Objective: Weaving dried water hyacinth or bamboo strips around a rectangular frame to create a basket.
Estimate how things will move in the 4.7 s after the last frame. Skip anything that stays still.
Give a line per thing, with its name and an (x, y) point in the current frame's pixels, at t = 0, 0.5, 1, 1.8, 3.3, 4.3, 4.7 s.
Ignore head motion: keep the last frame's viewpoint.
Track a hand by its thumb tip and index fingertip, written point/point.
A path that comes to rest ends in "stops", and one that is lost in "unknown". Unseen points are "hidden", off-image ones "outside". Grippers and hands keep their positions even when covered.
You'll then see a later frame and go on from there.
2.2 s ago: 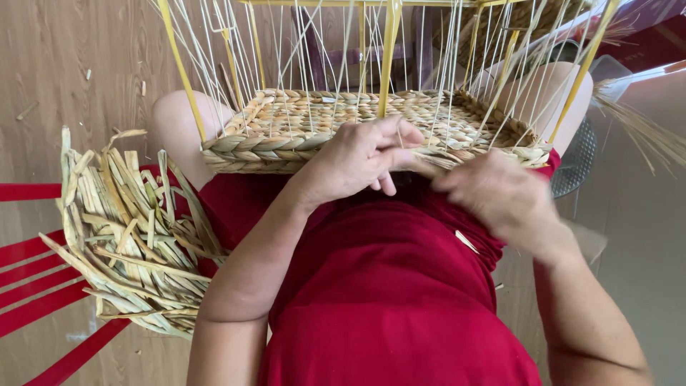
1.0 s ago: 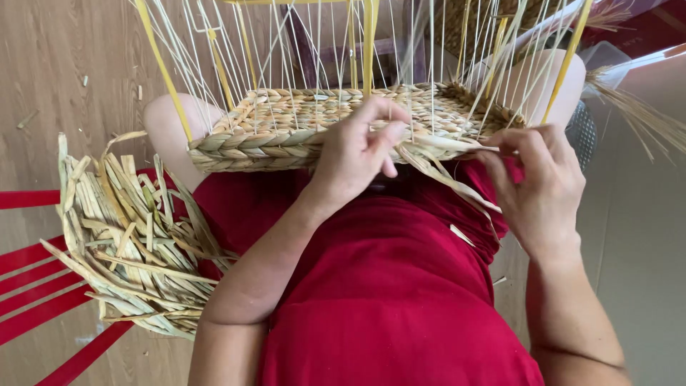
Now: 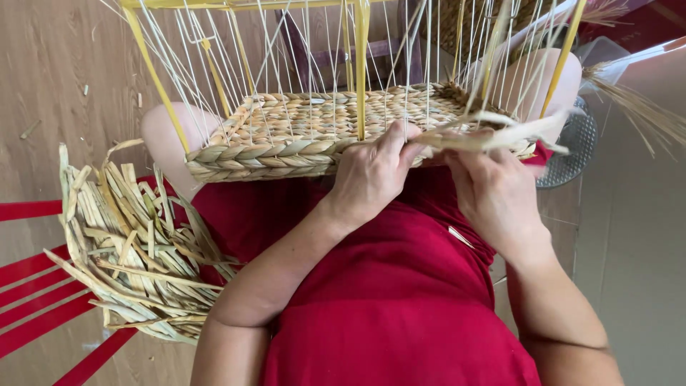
left hand: (419, 144)/(410, 135) (418, 158)/(419, 147) (428, 145)/(424, 130) (425, 153)/(418, 125) (453, 152)/(458, 139) (446, 115)/(438, 112) (456, 135)/(452, 141)
right hand: (452, 161)/(448, 145) (434, 160)/(437, 129) (505, 175)/(494, 163) (461, 195)/(454, 181) (502, 154)/(522, 138) (479, 188)/(492, 178) (516, 181)/(516, 161)

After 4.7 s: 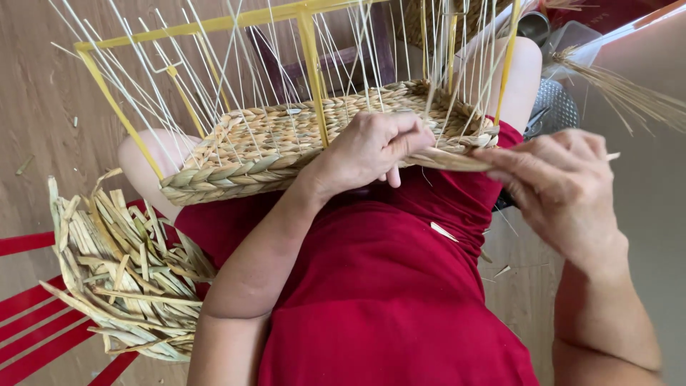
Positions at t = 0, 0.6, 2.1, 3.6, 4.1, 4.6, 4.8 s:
dried water hyacinth strip: hidden hidden hidden hidden (160, 251) (120, 242) (130, 222)
left hand: (426, 132)/(425, 138) (426, 146)/(420, 124) (457, 149)/(453, 137) (47, 253)/(36, 247) (168, 225)/(156, 232) (103, 227)/(109, 223) (136, 228)/(142, 219)
right hand: (488, 172)/(485, 153) (441, 141)/(441, 115) (485, 147)/(489, 118) (596, 142)/(582, 136) (603, 142)/(583, 143) unknown

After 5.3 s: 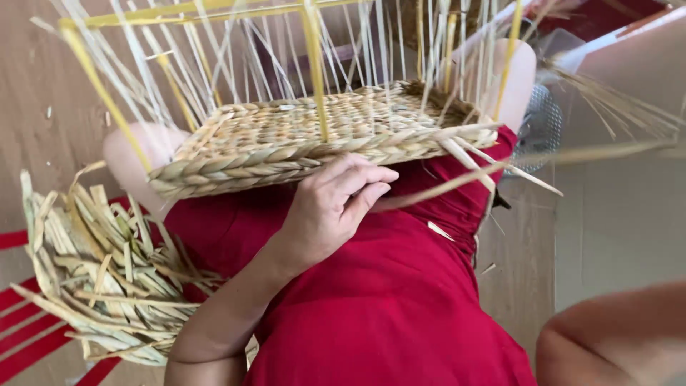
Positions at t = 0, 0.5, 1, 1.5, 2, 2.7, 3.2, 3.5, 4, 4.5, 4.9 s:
dried water hyacinth strip: (514, 163) (595, 172) (503, 141) (527, 138) (546, 119) (563, 98) (497, 167) (490, 158) hidden hidden hidden
left hand: (388, 186)/(389, 173) (460, 135)/(463, 116) (450, 157)/(445, 153) (459, 129)/(451, 118) (477, 133)/(462, 130) (467, 123)/(461, 123) (471, 116)/(476, 101) (459, 136)/(471, 98) (493, 145)/(480, 139) (481, 134)/(469, 133) (476, 131)/(479, 118)
right hand: (588, 162)/(592, 166) (537, 152)/(550, 137) (475, 146)/(478, 115) (484, 164)/(511, 148) (526, 135)/(534, 123) (527, 133)/(518, 130) (499, 138)/(509, 129) (504, 159)/(514, 149) (514, 123)/(535, 113) (496, 120)/(497, 99) (478, 107)/(471, 74)

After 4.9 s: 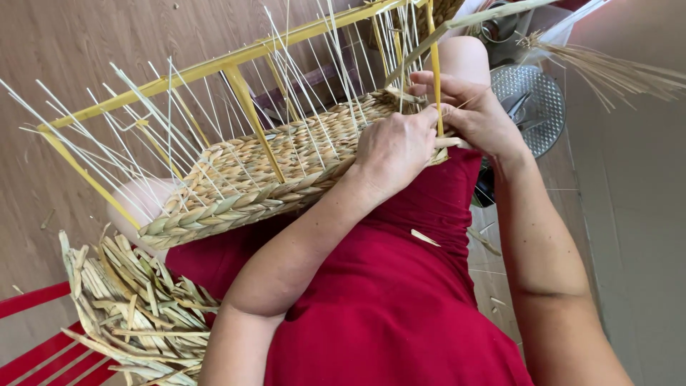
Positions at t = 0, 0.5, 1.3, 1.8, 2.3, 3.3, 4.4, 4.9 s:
woven basket with yellow rectangular frame: (289, 139) (289, 138) (283, 141) (284, 141) (283, 144) (288, 141) (237, 191) (242, 185)
left hand: (432, 129)/(434, 115) (426, 110)/(424, 119) (421, 126)/(438, 101) (421, 126)/(433, 100) (452, 123)/(443, 99) (211, 187)/(188, 201) (208, 261)/(188, 258) (205, 258)/(192, 246)
right hand: (431, 104)/(418, 73) (489, 100)/(485, 94) (478, 138)/(476, 112) (461, 152)/(463, 137) (447, 120)/(452, 113) (522, 75)/(462, 54) (297, 249)/(280, 241) (218, 229)/(222, 219)

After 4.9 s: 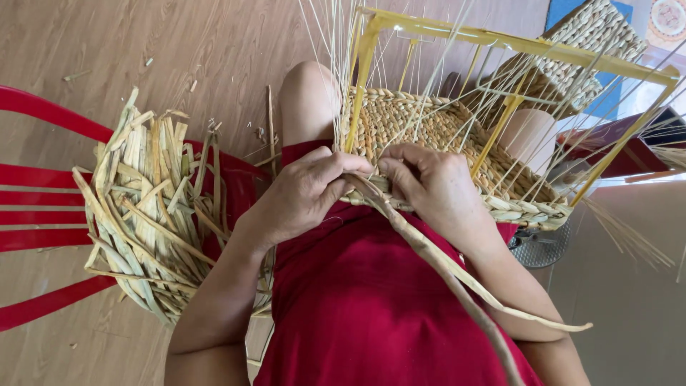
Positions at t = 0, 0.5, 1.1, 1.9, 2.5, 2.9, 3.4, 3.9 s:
woven basket with yellow rectangular frame: (445, 145) (441, 145) (440, 141) (437, 144) (451, 142) (450, 140) (402, 149) (391, 138)
left hand: (350, 182)/(364, 164) (365, 172)/(361, 163) (365, 165)/(373, 156) (369, 168)/(368, 162) (396, 166)/(400, 164) (387, 172)/(390, 134) (393, 177)/(384, 175) (406, 167)/(407, 163)
right hand: (383, 166)/(381, 160) (364, 220)/(369, 210) (406, 207)/(402, 192) (429, 166)/(423, 165) (460, 204)/(473, 195) (416, 232)/(430, 208) (432, 215)/(426, 203) (433, 213)/(445, 206)

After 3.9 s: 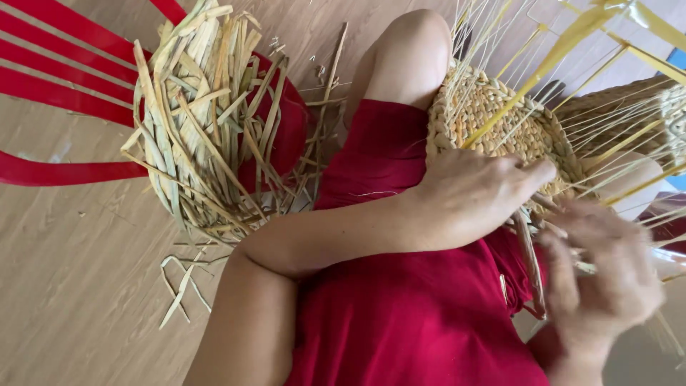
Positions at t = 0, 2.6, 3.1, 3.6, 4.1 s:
woven basket with yellow rectangular frame: (525, 139) (600, 170) (606, 168) (604, 169) (598, 171)
dried water hyacinth strip: hidden outside (651, 282) (656, 279) (657, 232)
left hand: (526, 176)/(529, 173) (535, 196)/(559, 174) (517, 206)/(524, 198) (528, 196)/(532, 181) (523, 207)/(526, 195)
right hand: (551, 237)/(568, 235) outside (548, 225)/(572, 194) (540, 238)/(574, 230) (583, 255)/(603, 239)

